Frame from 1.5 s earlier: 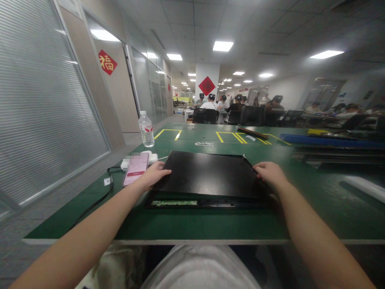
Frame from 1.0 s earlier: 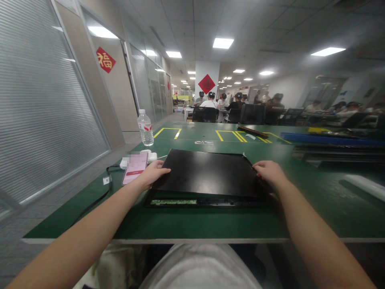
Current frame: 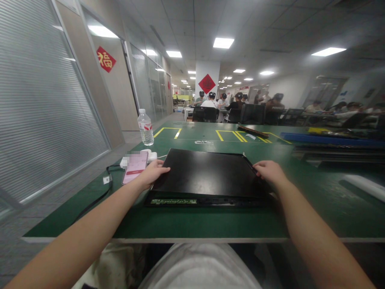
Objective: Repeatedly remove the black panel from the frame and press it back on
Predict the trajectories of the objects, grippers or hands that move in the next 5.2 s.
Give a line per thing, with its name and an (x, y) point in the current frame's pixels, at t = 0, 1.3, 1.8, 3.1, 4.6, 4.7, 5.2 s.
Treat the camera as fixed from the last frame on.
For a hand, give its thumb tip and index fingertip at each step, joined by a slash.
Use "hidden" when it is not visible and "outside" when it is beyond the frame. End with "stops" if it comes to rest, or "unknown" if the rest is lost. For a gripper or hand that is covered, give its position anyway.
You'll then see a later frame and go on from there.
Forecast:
left hand: (173, 170)/(167, 163) (172, 173)/(167, 171) (172, 176)/(167, 173) (168, 196)/(179, 176) (165, 173)/(168, 173) (164, 172)/(168, 173) (161, 174)/(168, 173)
right hand: (256, 169)/(253, 169) (256, 168)/(253, 168) (256, 168)/(252, 168) (248, 172)/(242, 169) (256, 172)/(252, 170) (256, 173)/(252, 170) (260, 177)/(251, 173)

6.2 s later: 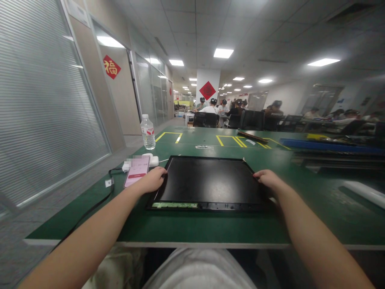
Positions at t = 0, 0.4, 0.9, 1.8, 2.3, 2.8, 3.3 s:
left hand: (162, 177)/(169, 175) (162, 178)/(168, 174) (163, 178)/(172, 171) (170, 166)/(164, 160) (167, 175)/(170, 170) (174, 175)/(172, 173) (175, 172)/(174, 166)

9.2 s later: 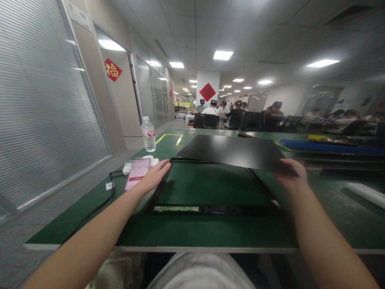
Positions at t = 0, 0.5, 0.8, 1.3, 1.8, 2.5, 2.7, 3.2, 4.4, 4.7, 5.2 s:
black flat panel: (251, 160) (225, 162) (212, 161) (203, 164) (204, 165) (202, 167) (202, 168) (203, 171) (206, 173) stops
left hand: (172, 164)/(172, 162) (171, 165)/(174, 164) (164, 161)/(167, 155) (163, 160)/(164, 153) (164, 161)/(166, 153) (165, 162)/(166, 155) (165, 162)/(166, 156) (166, 163)/(166, 158) (170, 167)/(170, 163) (169, 168)/(169, 163) (171, 170)/(170, 166)

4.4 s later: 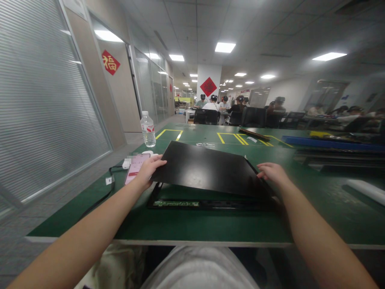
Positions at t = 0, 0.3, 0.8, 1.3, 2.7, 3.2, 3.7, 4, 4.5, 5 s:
left hand: (169, 163)/(169, 158) (169, 163)/(169, 159) (170, 165)/(170, 162) (172, 167)/(173, 163) (175, 173)/(174, 170) stops
right hand: (258, 168)/(256, 167) (258, 169)/(256, 168) (259, 168)/(258, 167) (260, 169)/(258, 168) (259, 177)/(257, 171) (256, 173)/(256, 171) stops

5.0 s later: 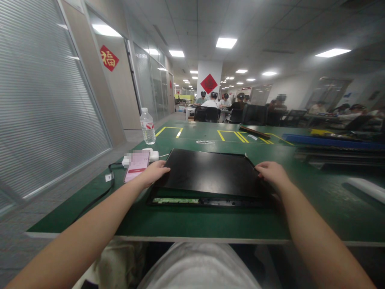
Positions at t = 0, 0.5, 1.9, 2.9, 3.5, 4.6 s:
right hand: (257, 169)/(255, 171) (257, 169)/(256, 172) (257, 172)/(255, 174) (256, 173)/(254, 175) (259, 176)/(254, 174) (259, 176)/(254, 174)

